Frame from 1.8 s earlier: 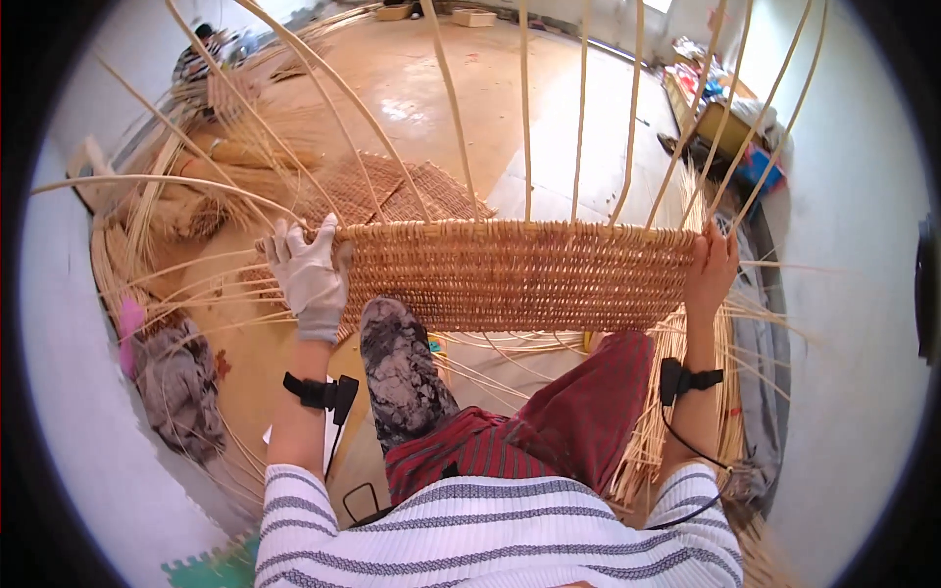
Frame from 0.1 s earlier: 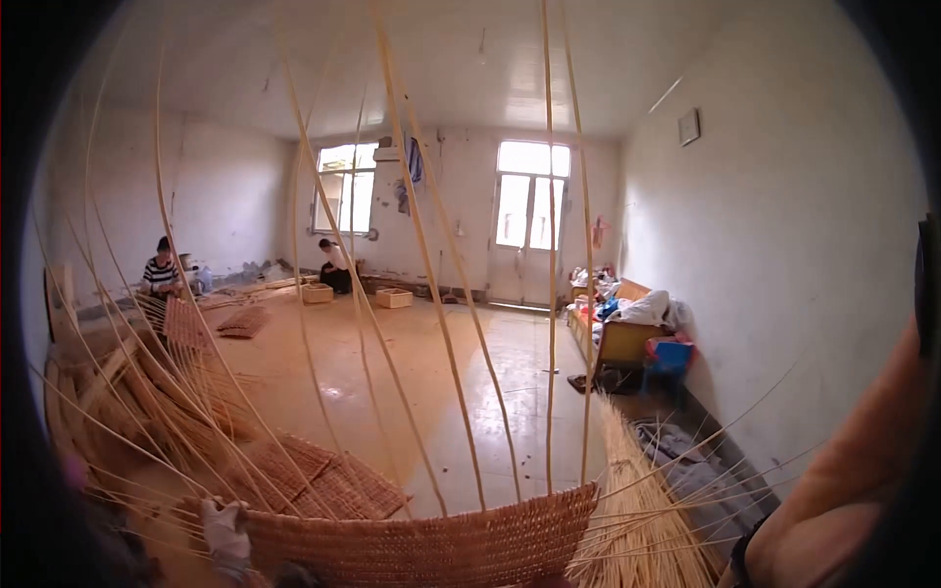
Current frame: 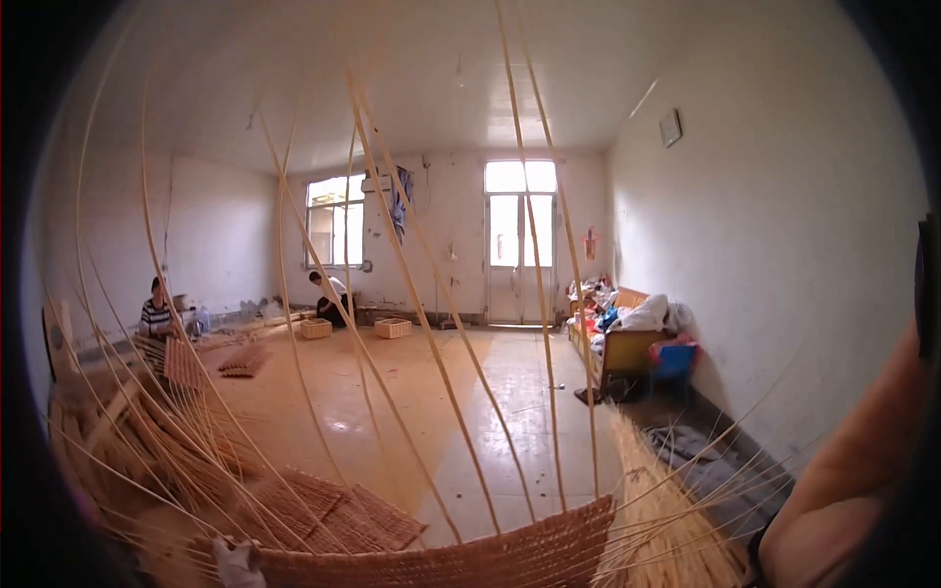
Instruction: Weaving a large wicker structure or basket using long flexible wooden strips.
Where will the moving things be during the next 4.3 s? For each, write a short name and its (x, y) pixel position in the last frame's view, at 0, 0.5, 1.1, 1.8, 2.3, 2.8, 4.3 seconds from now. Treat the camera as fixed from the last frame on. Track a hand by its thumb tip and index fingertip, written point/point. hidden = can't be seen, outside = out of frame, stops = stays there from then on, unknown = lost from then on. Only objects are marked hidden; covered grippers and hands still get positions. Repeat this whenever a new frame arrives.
woven wicker panel with long stakes: (434, 570) (426, 582) (403, 522) (389, 544) (424, 577) (384, 581) (347, 587)
left hand: (252, 550)/(248, 540) (241, 563)/(239, 538) outside (239, 528)/(239, 519) (213, 503)/(216, 501) (188, 484)/(145, 450) (339, 551)/(336, 529)
right hand: (656, 401)/(661, 383) (696, 517)/(705, 509) outside unknown

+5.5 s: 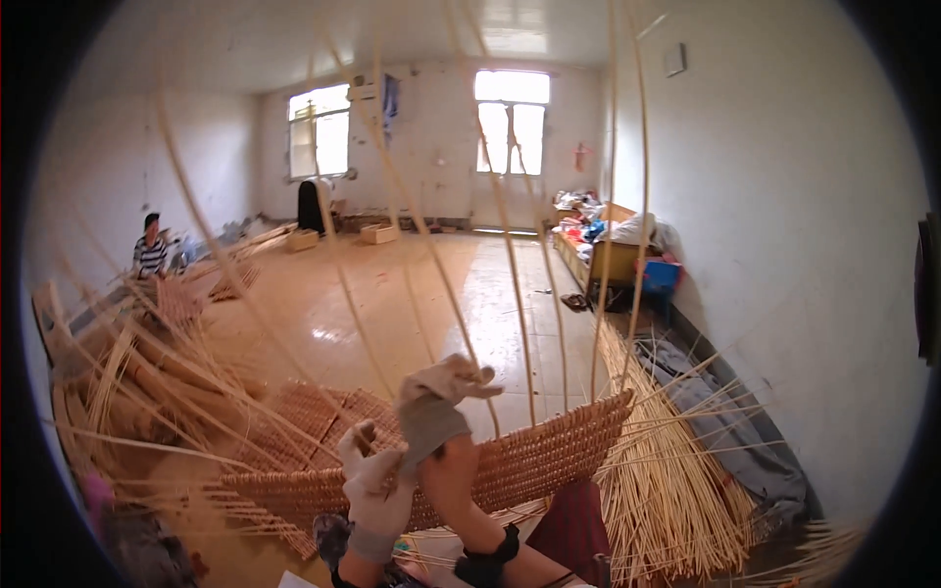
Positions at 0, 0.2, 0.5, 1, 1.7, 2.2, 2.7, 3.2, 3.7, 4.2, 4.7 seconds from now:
woven wicker panel with long stakes: (482, 475) (474, 469) (466, 476) (481, 465) (471, 465) (466, 470) (451, 469) (472, 470) (472, 473) (404, 488) (429, 493)
left hand: (410, 462)/(402, 455) (407, 463)/(401, 456) (401, 469)/(396, 468) (417, 478)/(403, 469) (411, 499)/(399, 500) (420, 503)/(407, 489) (422, 506)/(412, 492) (422, 495)/(411, 497) (425, 501)/(416, 472) (448, 491)/(460, 474) (356, 511)/(348, 492)
right hand: (426, 435)/(422, 418) (410, 442)/(401, 421) (390, 426)/(385, 411) (362, 356)/(393, 342) (306, 390)/(319, 307) (364, 442)/(356, 425) (367, 425)/(360, 400) (417, 438)/(405, 423) (386, 470)/(376, 454) (447, 457)/(461, 449) (468, 443)/(483, 442)

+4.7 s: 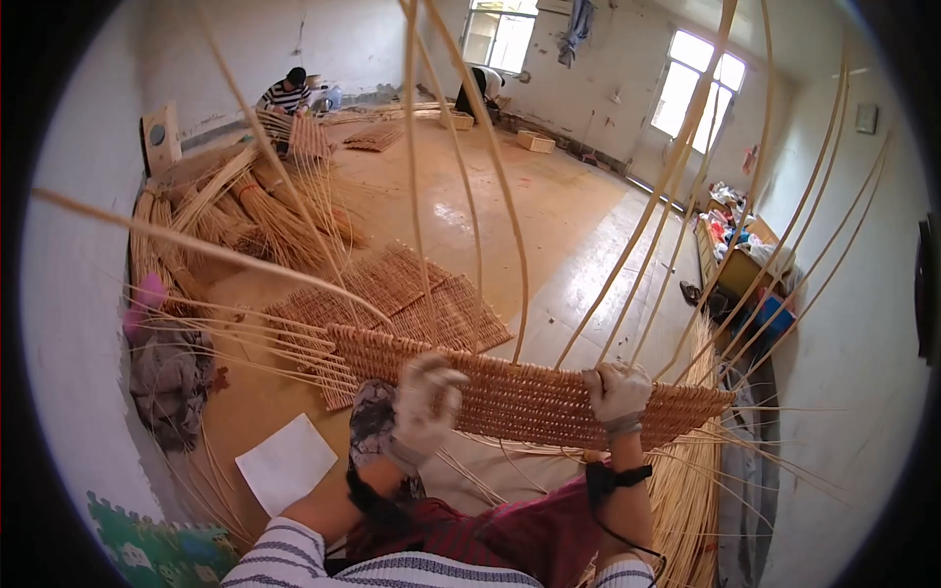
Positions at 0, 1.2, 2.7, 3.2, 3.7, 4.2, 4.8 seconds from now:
woven wicker panel with long stakes: (522, 403) (498, 393) (509, 383) (510, 396) (522, 397) (526, 389) (518, 391)
left hand: (451, 391)/(459, 370) (417, 349)/(427, 317) (455, 353)/(466, 322) (458, 362)/(471, 337) (482, 367)/(468, 346) (498, 364)/(477, 350) (488, 361)/(502, 329)
right hand: (586, 371)/(597, 377) (564, 381)/(558, 370) (482, 277)/(493, 273) (488, 318)/(486, 280) (593, 392)/(586, 389) (549, 424)/(542, 418) (507, 305)/(507, 281)

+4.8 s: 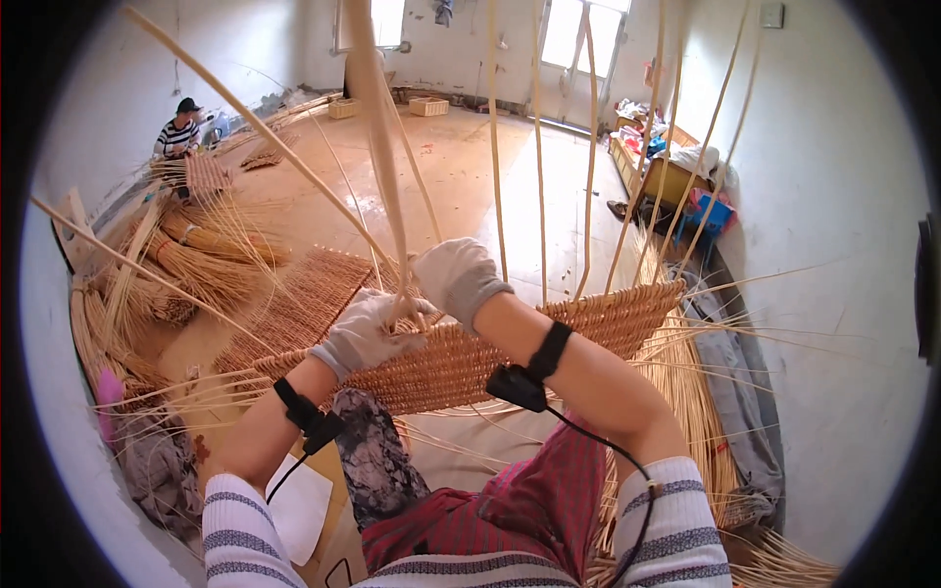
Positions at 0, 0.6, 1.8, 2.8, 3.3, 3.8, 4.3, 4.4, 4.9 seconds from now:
woven wicker panel with long stakes: (463, 363) (478, 363) (482, 360) (491, 364) (484, 366) (497, 367) (503, 365) (498, 365) (508, 365)
left hand: (422, 343)/(425, 306) (450, 348)/(429, 320) (448, 344)/(454, 298) (491, 337)/(468, 327) (494, 334)/(470, 310) (486, 347)/(486, 305) (492, 342)/(482, 310) (501, 342)/(474, 318) (513, 343)/(490, 335)
right hand: (422, 279)/(417, 255) (567, 327)/(564, 314) (447, 267)/(444, 246) (594, 325)/(589, 318) (536, 277)/(521, 260) (478, 213)/(476, 172) (623, 325)/(621, 316) (619, 328)/(620, 317) (607, 380)/(608, 366)

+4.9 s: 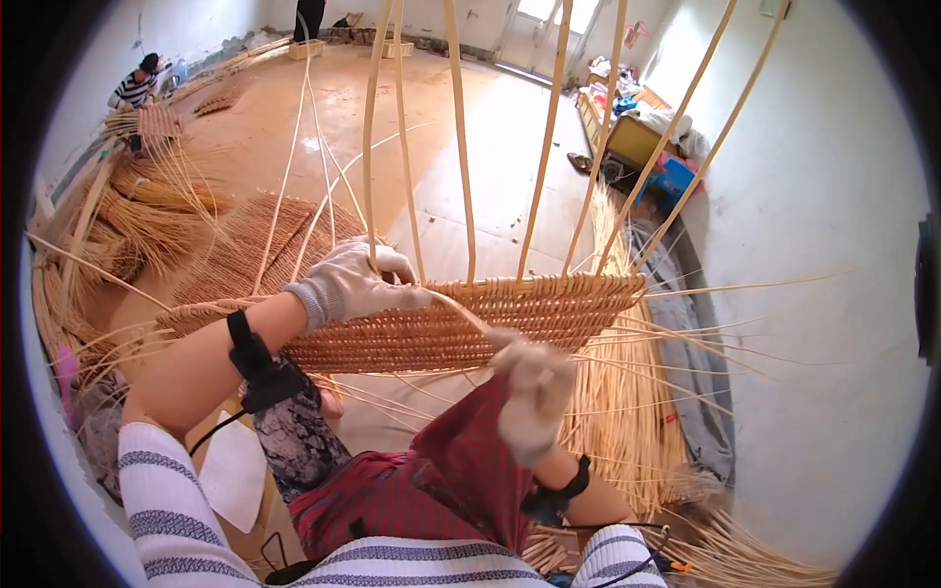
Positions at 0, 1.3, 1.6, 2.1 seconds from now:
woven wicker panel with long stakes: (415, 329) (451, 324) (442, 322) (425, 330)
left hand: (426, 301)/(404, 290) (413, 305)/(424, 264) (414, 305)/(423, 270) (422, 312)/(430, 275)
right hand: (528, 358)/(529, 342) (740, 268)/(723, 286) (731, 264)/(712, 278) (730, 278)/(717, 287)

